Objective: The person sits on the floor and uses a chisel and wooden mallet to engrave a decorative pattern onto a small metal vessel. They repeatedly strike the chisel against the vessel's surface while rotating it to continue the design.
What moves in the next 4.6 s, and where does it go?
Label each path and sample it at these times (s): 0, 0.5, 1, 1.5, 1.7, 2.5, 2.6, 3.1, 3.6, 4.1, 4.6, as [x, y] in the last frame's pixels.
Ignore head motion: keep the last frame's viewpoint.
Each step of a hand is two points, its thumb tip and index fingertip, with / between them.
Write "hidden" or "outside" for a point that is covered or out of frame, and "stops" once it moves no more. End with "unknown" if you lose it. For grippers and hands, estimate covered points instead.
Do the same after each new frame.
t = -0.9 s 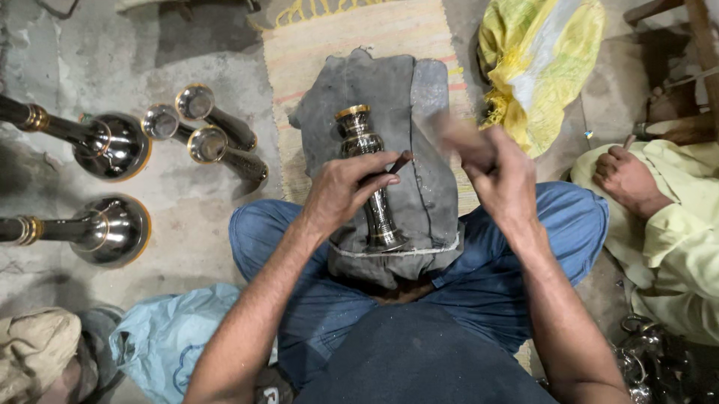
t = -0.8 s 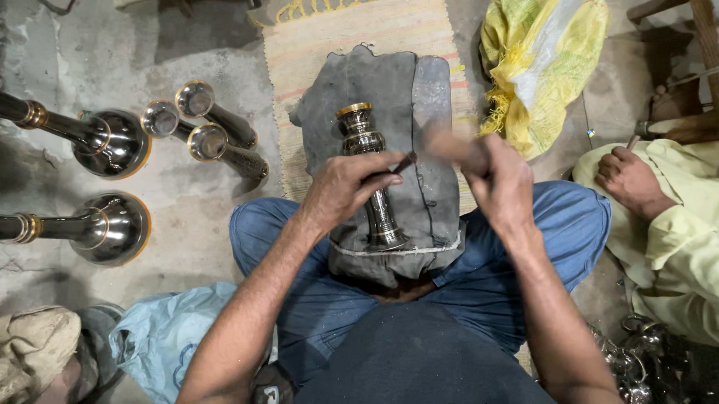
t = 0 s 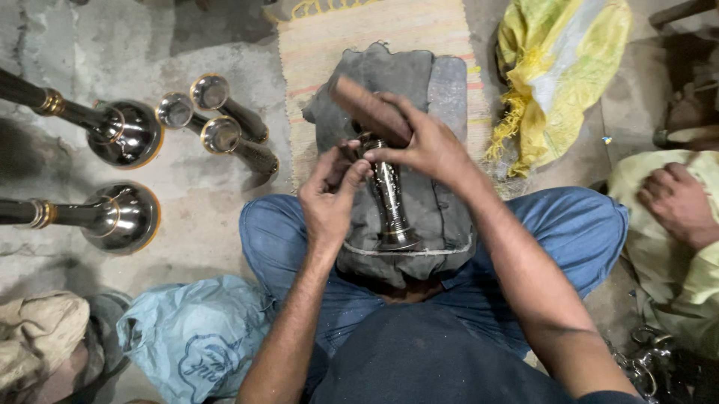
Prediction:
wooden mallet stick: [380, 117] [433, 108] [467, 138] [459, 113] [460, 115] [461, 124] [462, 117] [438, 128] [459, 126] [467, 133] [474, 157]
thin metal chisel: [346, 166] [375, 167] [386, 165] [372, 178] [370, 190] [361, 195] [362, 195] [363, 196] [367, 189] [372, 183] [416, 165]
left hand: [362, 166]/[350, 143] [401, 170]/[392, 145] [406, 171]/[399, 150] [390, 174]/[382, 158] [390, 179]/[377, 169] [380, 180]/[371, 174] [386, 181]/[372, 181] [382, 181]/[370, 174] [386, 185]/[367, 185] [393, 178]/[381, 161] [415, 182]/[414, 158]
right hand: [372, 158]/[387, 90] [421, 144]/[437, 106] [469, 144]/[479, 124] [450, 121]/[455, 96] [445, 130]/[446, 98] [448, 126]/[444, 106] [443, 129]/[438, 102] [439, 128]/[437, 107] [436, 133]/[425, 118] [458, 140]/[463, 116] [473, 170]/[487, 149]

